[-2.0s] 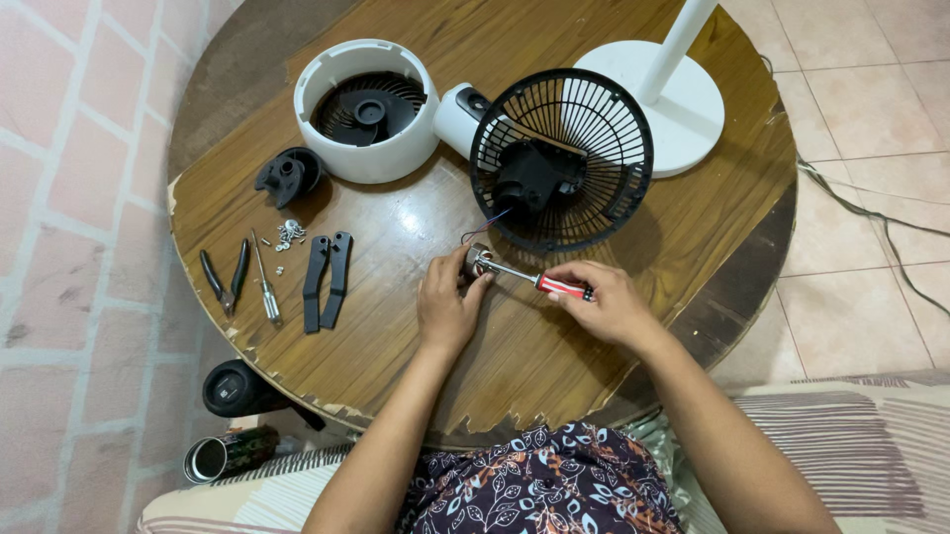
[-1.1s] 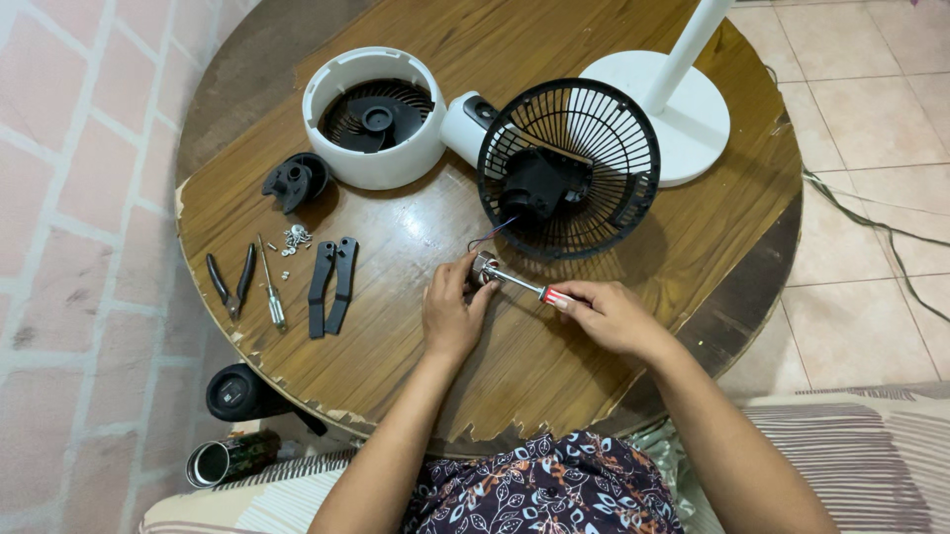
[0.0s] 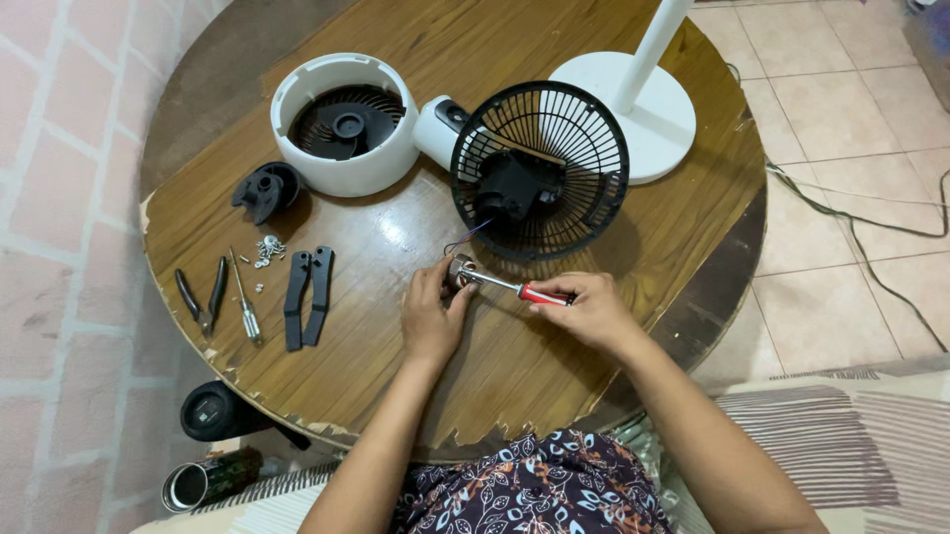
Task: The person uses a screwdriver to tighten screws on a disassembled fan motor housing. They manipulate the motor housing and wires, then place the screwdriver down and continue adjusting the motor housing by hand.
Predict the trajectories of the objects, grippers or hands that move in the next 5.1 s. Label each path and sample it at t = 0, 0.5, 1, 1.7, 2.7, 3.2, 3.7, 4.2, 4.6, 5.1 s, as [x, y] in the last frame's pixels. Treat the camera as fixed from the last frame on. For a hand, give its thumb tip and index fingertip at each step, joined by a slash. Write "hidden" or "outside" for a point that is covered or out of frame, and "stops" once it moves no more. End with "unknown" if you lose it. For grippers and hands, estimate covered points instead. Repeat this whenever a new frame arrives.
right hand: [538, 309]/[535, 286] [537, 316]/[553, 294] [534, 309]/[532, 282] [530, 318]/[537, 297] [537, 312]/[536, 293] [530, 324]/[534, 291] [537, 304]/[532, 311] [535, 318]/[541, 301] [528, 327]/[531, 294] [535, 314]/[535, 313]

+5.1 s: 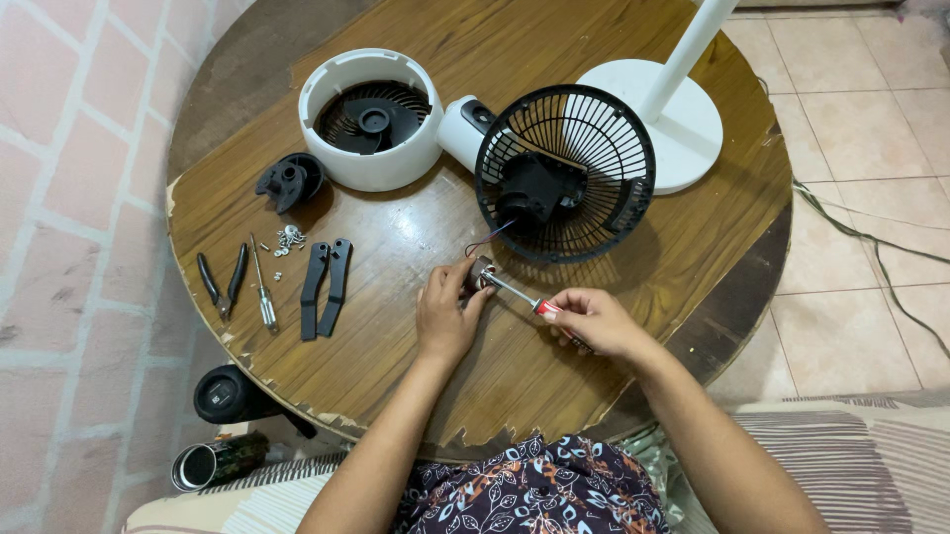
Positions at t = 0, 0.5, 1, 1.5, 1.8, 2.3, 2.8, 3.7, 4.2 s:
red-and-white flag-handled screwdriver: [548, 310] [552, 309] [549, 298] [546, 291] [545, 295] [548, 287] [544, 289] [548, 295] [545, 297]
small metal fan motor: [479, 273] [479, 272] [481, 264] [480, 255] stops
left hand: [491, 293]/[472, 261] [490, 292]/[473, 260] [491, 284]/[474, 252] [491, 272]/[474, 239] stops
right hand: [549, 317]/[548, 317] [544, 324]/[551, 303] [546, 303]/[541, 305] [542, 297]/[537, 294] [536, 312]/[542, 285] [542, 304]/[555, 282] [544, 291]/[537, 293] [539, 311]/[553, 288] [532, 310]/[538, 289]

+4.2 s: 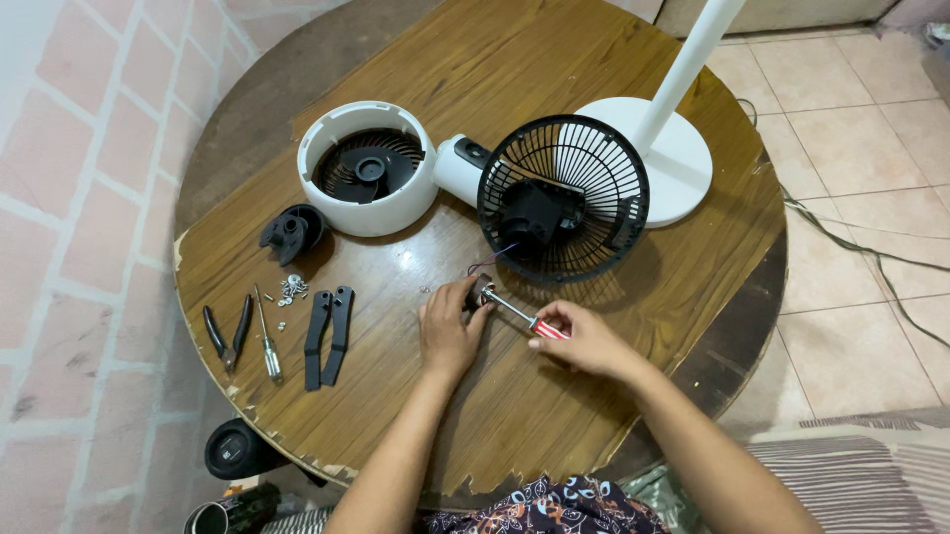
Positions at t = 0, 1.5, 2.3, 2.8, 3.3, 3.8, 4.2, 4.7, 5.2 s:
right hand: [532, 343]/[537, 321] [536, 343]/[545, 325] [540, 339]/[544, 333] [544, 344]/[556, 325] [541, 328]/[542, 342] [538, 339]/[542, 342] [538, 348]/[544, 325] [548, 348]/[531, 309] [526, 352]/[519, 312]

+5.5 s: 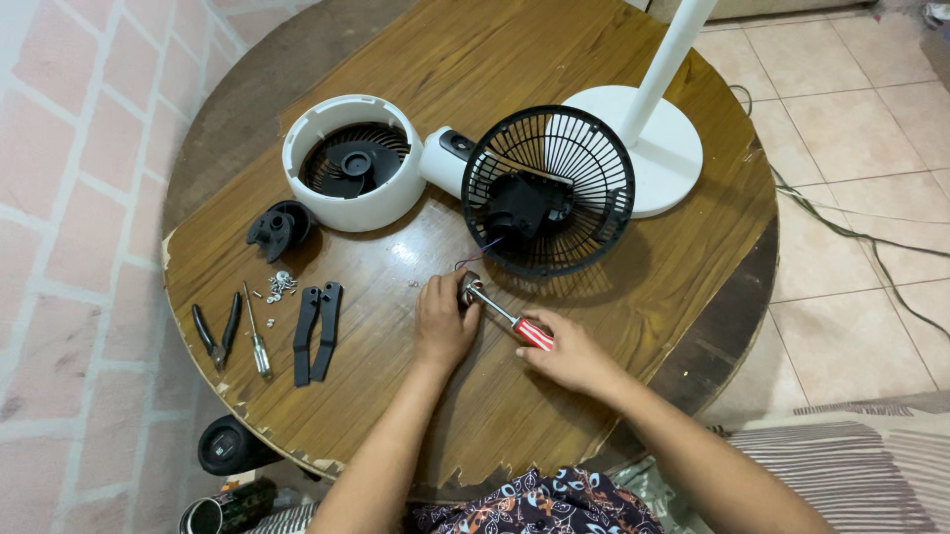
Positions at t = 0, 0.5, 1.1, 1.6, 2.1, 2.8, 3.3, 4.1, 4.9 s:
red-and-white flag-handled screwdriver: [530, 331] [529, 319] [508, 314] [529, 335] [529, 337] [569, 332] [624, 287] [630, 308] [630, 308]
left hand: [476, 304]/[463, 270] [477, 302]/[462, 267] [475, 305]/[462, 273] [474, 306]/[464, 275] [474, 308]/[464, 276] [477, 310]/[464, 276] [476, 313]/[466, 277] [473, 314]/[461, 278] [453, 318]/[450, 292]
right hand: [521, 349]/[525, 309] [540, 345]/[511, 301] [520, 346]/[508, 308] [513, 348]/[501, 309] [517, 348]/[500, 317] [566, 348]/[556, 313] [625, 314]/[624, 285] [549, 315]/[550, 296] [480, 316]/[481, 296]

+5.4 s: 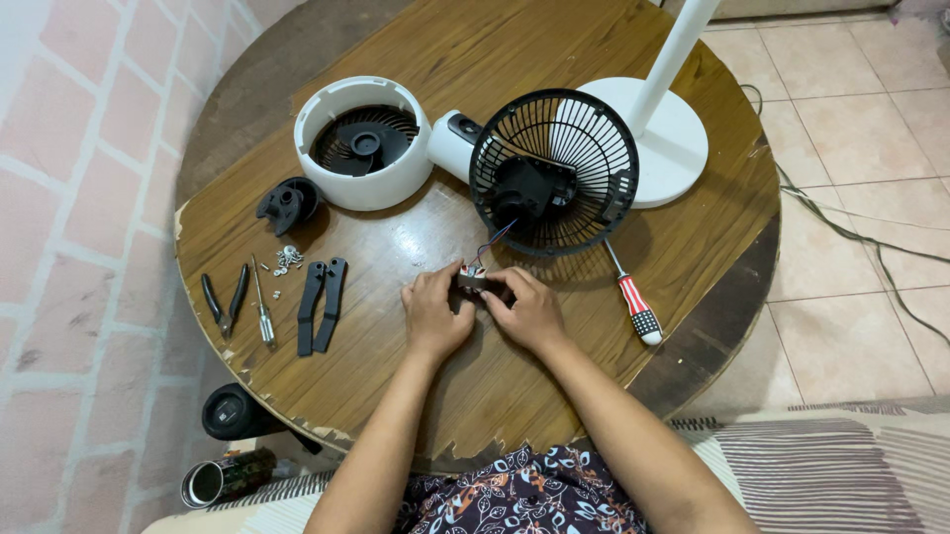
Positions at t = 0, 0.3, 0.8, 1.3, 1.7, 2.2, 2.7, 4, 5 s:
small metal fan motor: [471, 282] [468, 286] [465, 283] [468, 283] [474, 282] [471, 281] [472, 280] [461, 279] [449, 289]
black motor housing: [525, 191] [525, 191] [525, 191] [525, 195] [524, 198] [512, 211] [496, 227] [487, 245] [470, 261]
black fan grille: [554, 172] [554, 172] [554, 172] [554, 168] [555, 172] [544, 177] [543, 179] [530, 191] [552, 172]
left hand: [467, 302]/[458, 262] [475, 302]/[457, 264] [476, 300]/[455, 264] [479, 298]/[457, 263] [481, 299]/[463, 262] [476, 298]/[460, 261] [476, 298]/[459, 262] [469, 300]/[450, 259] [476, 299]/[441, 251]
right hand: [485, 293]/[491, 276] [484, 299]/[487, 285] [517, 295]/[519, 284] [528, 220]/[541, 193] [528, 231]/[540, 213] [510, 246]/[525, 228] [492, 264]/[511, 247] [487, 285]/[505, 219] [506, 272]/[484, 240]

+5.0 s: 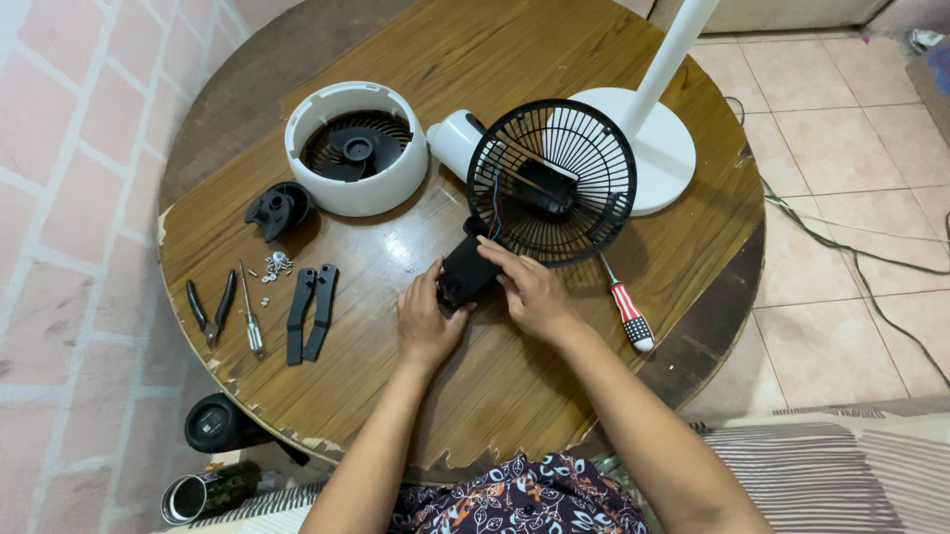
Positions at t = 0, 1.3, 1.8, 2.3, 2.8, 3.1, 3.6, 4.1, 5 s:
small metal fan motor: [445, 297] hidden hidden hidden hidden hidden [430, 270] stops
black motor housing: [468, 270] [460, 293] [456, 293] [457, 289] [468, 282] stops
black fan grille: [552, 182] [545, 198] [544, 207] [545, 200] [544, 190] stops
left hand: [472, 307]/[438, 258] [455, 300]/[428, 255] [460, 305]/[425, 255] [453, 303]/[423, 257] [453, 307]/[429, 259] [450, 307]/[428, 260] [425, 303]/[398, 265] [349, 349]/[340, 328] [245, 311]/[233, 309]
right hand: [504, 282]/[483, 249] [466, 332]/[498, 271] [460, 334]/[493, 271] [462, 330]/[497, 262] [491, 314]/[514, 247] [493, 317]/[521, 244] [501, 306]/[526, 257] [405, 341]/[391, 306] [334, 365]/[306, 268]

